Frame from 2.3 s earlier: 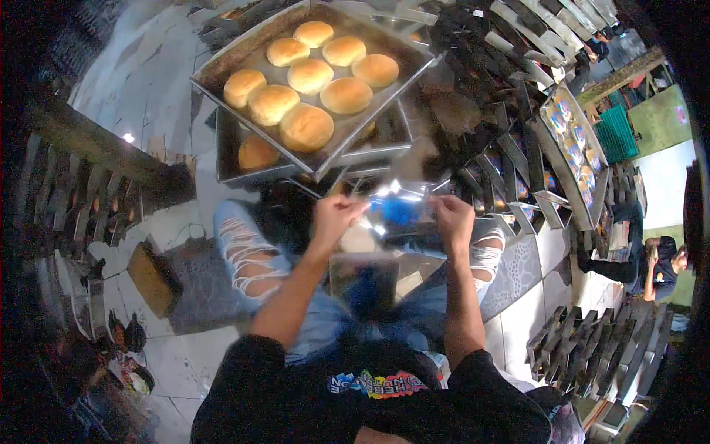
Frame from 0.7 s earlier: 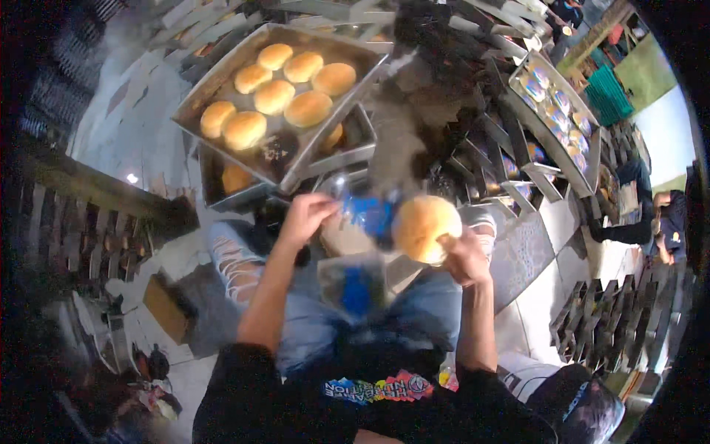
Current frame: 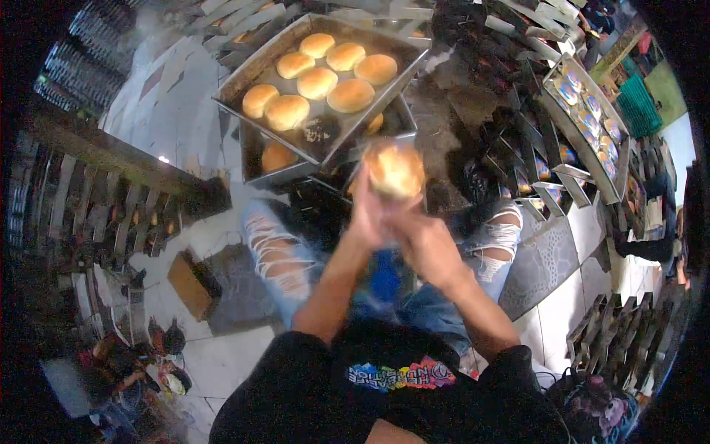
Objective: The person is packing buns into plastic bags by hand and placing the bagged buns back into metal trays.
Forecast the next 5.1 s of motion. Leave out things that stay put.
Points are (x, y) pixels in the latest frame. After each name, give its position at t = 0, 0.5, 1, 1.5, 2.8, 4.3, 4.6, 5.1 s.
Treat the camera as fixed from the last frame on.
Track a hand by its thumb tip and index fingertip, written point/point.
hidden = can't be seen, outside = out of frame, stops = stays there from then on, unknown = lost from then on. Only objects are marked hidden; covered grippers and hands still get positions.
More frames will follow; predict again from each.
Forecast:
golden bun: (394, 172) (401, 170) (466, 238) (474, 233) (322, 127) stops
clear plastic bag with blue print: (390, 189) (400, 191) (468, 236) (478, 228) (321, 127) stops
golden bun: (351, 95) (351, 95) (351, 95) (351, 95) (351, 95) (357, 100) (371, 101) (492, 131)
left hand: (366, 173)/(403, 159) (371, 153)/(409, 152) (446, 225)/(452, 217) (457, 199)/(457, 196) (377, 264)/(372, 256) (402, 187)/(394, 187) (395, 182)/(388, 186) (370, 181)/(371, 184)
right hand: (402, 232)/(395, 212) (428, 303)/(418, 282) (498, 237)/(499, 225) (529, 211)/(521, 214) (363, 242)/(351, 225) (348, 81)/(352, 76) (353, 93)/(360, 89) (509, 152)/(507, 135)

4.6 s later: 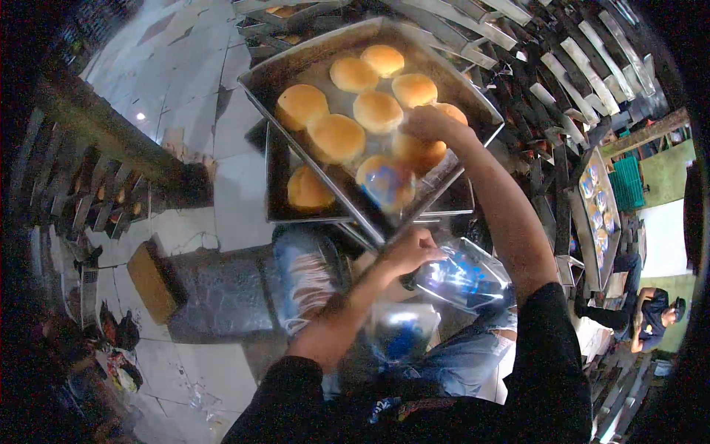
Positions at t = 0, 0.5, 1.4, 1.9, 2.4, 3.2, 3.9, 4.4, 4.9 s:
golden bun: (418, 148) (546, 239) (461, 269) (456, 257) (501, 315) (502, 310) (499, 317) (439, 145) (439, 145)
clear plastic bag with blue print: (464, 276) (438, 255) (444, 270) (442, 262) (495, 314) (501, 310) (500, 319) (440, 147) (440, 147)
left hand: (438, 255)/(426, 253) (413, 248)/(411, 249) (441, 254)/(457, 246) (446, 237)/(469, 237) (483, 301)/(485, 286) (506, 284)/(503, 282) (479, 339)/(478, 339) (388, 318)/(388, 307) (398, 325)/(393, 312)
right hand: (400, 131)/(407, 128) (549, 256)/(547, 236) (453, 298)/(470, 269) (446, 367)/(447, 357) (510, 316)/(513, 307) (540, 299)/(534, 303) (509, 323)/(496, 314) (425, 219)/(430, 182) (441, 267)/(441, 256)

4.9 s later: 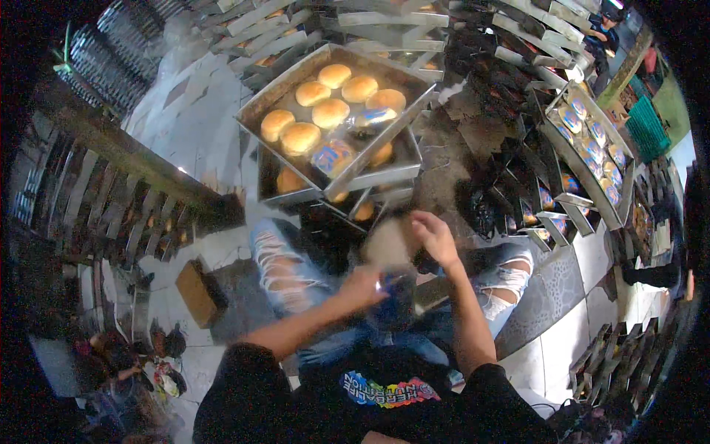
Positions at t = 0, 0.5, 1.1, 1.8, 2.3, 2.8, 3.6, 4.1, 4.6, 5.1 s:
golden bun: (386, 102) (386, 102) (386, 102) (386, 102) (386, 102) (386, 102) (379, 102) (415, 109) (396, 106) (461, 234)
clear plastic bag with blue print: (394, 291) (390, 223) (470, 235) (454, 204) (440, 159) (445, 187) (317, 152) (319, 156) (340, 151) (390, 196)
clear plastic bag with blue print: hidden hidden hidden hidden (325, 142) (300, 136) stops
left hand: (386, 290)/(381, 278) (361, 205)/(356, 210) (385, 205)/(388, 213) (415, 193)/(419, 199) (292, 133)/(289, 140) (411, 178)/(411, 176) (284, 170)/(279, 175) (281, 175)/(280, 175) (299, 166)/(301, 169) (358, 185)/(355, 190)
right hand: (414, 225)/(417, 217) (419, 245)/(416, 244) (516, 232)/(510, 236) (509, 193)/(501, 197) (473, 164)/(469, 161) (489, 180)/(489, 181) (371, 117)/(361, 95) (397, 87)/(407, 91) (396, 94)/(398, 94) (483, 234)/(471, 218)

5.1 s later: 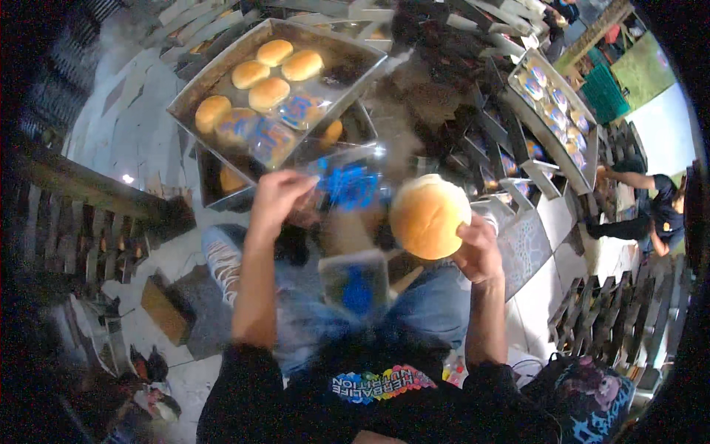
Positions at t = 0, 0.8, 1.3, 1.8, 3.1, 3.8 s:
golden bun: (430, 216) (415, 238) (407, 233) (395, 228) (418, 218) (377, 207)
clear plastic bag with blue print: (348, 184) (345, 199) (345, 197) (324, 194) (334, 200) (342, 181)
left hand: (311, 176)/(309, 182) (324, 177)/(311, 176) (314, 181)/(300, 183) (295, 177)/(290, 185) (305, 190)/(297, 194) (288, 183)/(340, 165)
right hand: (461, 220)/(443, 201) (441, 236)/(425, 220) (425, 236)/(414, 219) (403, 240)/(401, 212) (443, 220)/(434, 192) (395, 214)/(389, 193)

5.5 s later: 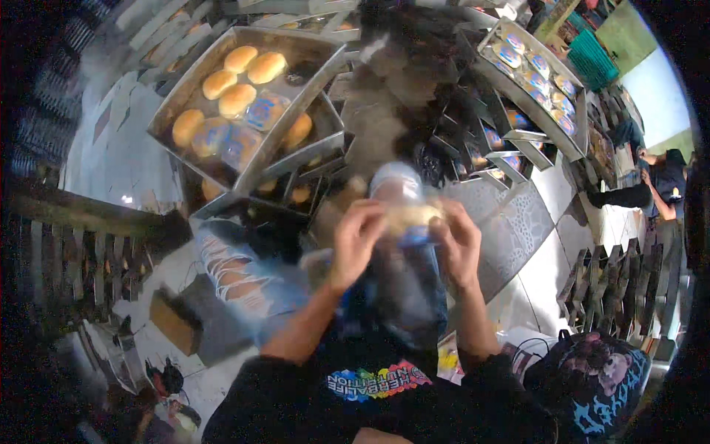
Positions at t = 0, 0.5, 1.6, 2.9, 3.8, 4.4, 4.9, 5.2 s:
golden bun: (410, 219) (412, 211) (402, 227) (300, 65) stops
clear plastic bag with blue print: (412, 223) (412, 213) (402, 227) (300, 65) stops
clear plastic bag with blue print: (213, 137) (213, 137) (213, 137) (353, 127) (213, 139) (167, 159) (219, 156) (284, 153)
golden bun: (211, 137) (211, 137) (211, 137) (211, 137) (211, 137) (234, 131) (272, 102) (381, 168)
left hand: (377, 214)/(379, 204) (379, 197)/(376, 193) (389, 260)/(399, 263) (311, 144)/(309, 138) (203, 160)/(204, 158) (184, 175)/(187, 168) (211, 173)/(216, 175) (258, 166)/(259, 177)
right hand: (434, 218)/(436, 202) (454, 201)/(452, 203) (417, 229)/(409, 218) (356, 167)/(363, 129) (388, 90)/(390, 97) (203, 123)/(217, 118) (288, 95)/(295, 83) (415, 185)/(399, 152)

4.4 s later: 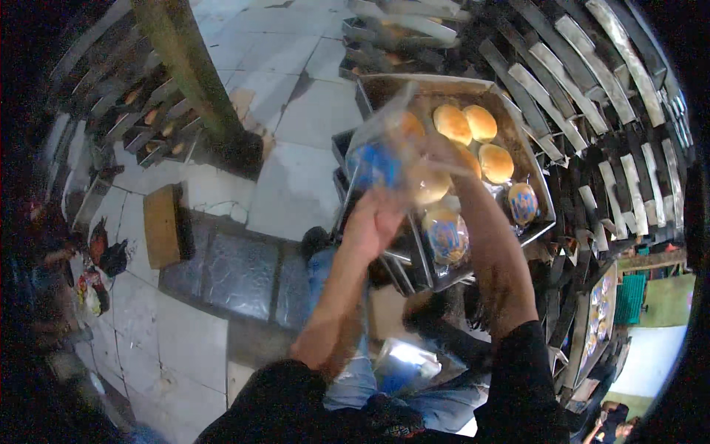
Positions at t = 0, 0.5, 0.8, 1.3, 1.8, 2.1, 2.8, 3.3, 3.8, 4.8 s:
clear plastic bag with blue print: (379, 155) (458, 250) (499, 306) (492, 358) (509, 352) (520, 360) (532, 360) (537, 356) (523, 396) (506, 372)
golden bun: (427, 181) (534, 271) (524, 360) (493, 351) (507, 344) (522, 347) (532, 351) (537, 346) (522, 393) (507, 370)
left hand: (370, 184)/(381, 183) (423, 240)/(422, 244) (470, 288)/(459, 293) (494, 319)/(495, 308) (486, 322)/(505, 318) (505, 322)/(516, 314) (517, 323)/(527, 317) (521, 314)/(528, 308) (497, 352)/(506, 363) (485, 365)/(482, 362)
right hand: (408, 138)/(417, 145) (546, 284)/(542, 259) (528, 383)/(532, 352) (481, 370)/(511, 348) (465, 381)/(474, 372) (475, 395)/(487, 388) (485, 384)/(505, 374) (482, 386)/(513, 371) (512, 397)/(535, 391) (520, 388)/(512, 385)

